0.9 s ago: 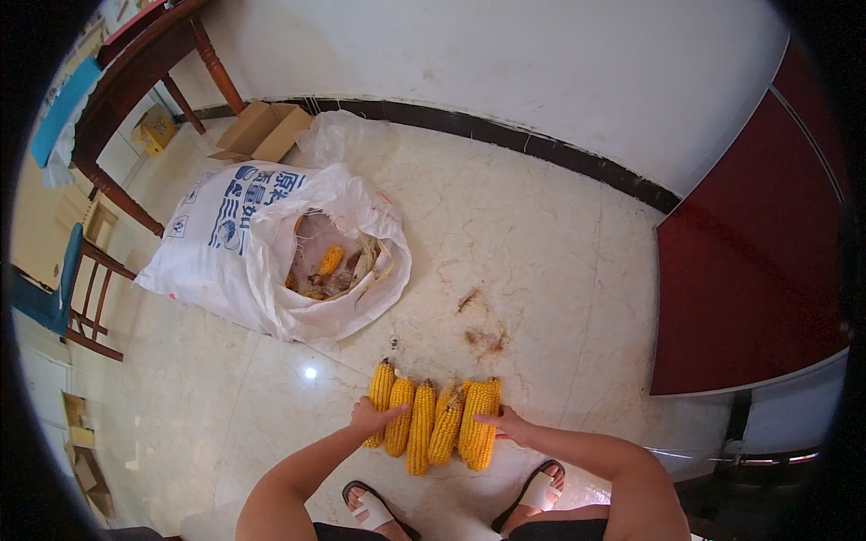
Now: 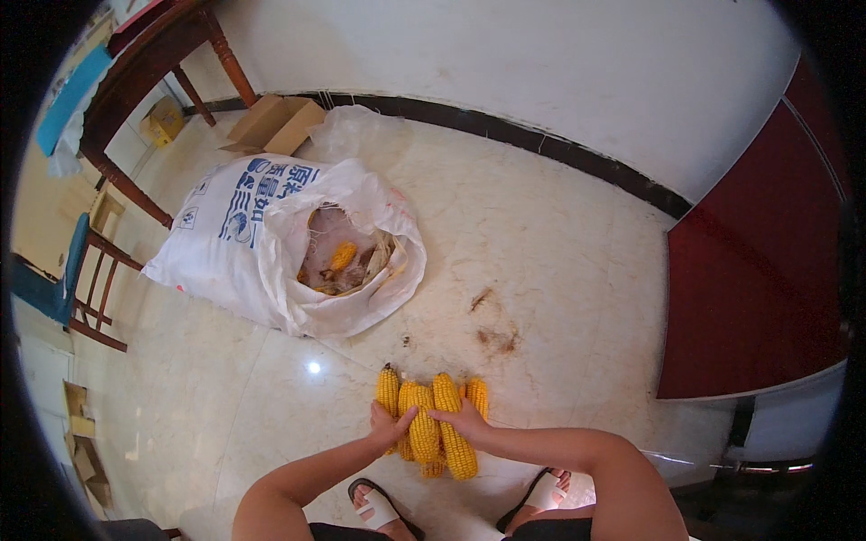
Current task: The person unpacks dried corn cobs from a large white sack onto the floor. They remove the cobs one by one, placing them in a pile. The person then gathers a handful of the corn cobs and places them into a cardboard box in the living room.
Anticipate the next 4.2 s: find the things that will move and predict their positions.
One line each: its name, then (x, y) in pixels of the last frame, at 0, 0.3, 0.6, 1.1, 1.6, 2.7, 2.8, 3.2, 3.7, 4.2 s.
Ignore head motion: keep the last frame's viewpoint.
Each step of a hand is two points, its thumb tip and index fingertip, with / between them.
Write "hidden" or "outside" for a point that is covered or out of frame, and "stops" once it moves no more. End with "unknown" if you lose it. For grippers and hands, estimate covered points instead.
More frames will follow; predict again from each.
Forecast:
left hand: (413, 411)/(379, 400) (403, 418)/(376, 422) (411, 450)/(390, 440) (406, 453)/(395, 446) (405, 412)/(365, 405) (415, 421)/(379, 405) (413, 421)/(379, 406) (418, 424)/(409, 411) (418, 424)/(419, 415) (416, 414)/(425, 411)
right hand: (428, 412)/(437, 400) (438, 414)/(456, 397) (433, 417)/(458, 389) (450, 425)/(460, 396) (471, 419)/(504, 386) (430, 429)/(435, 415) (441, 429)/(462, 398) (467, 409)/(457, 409) (470, 401)/(454, 416) (474, 396)/(455, 410)

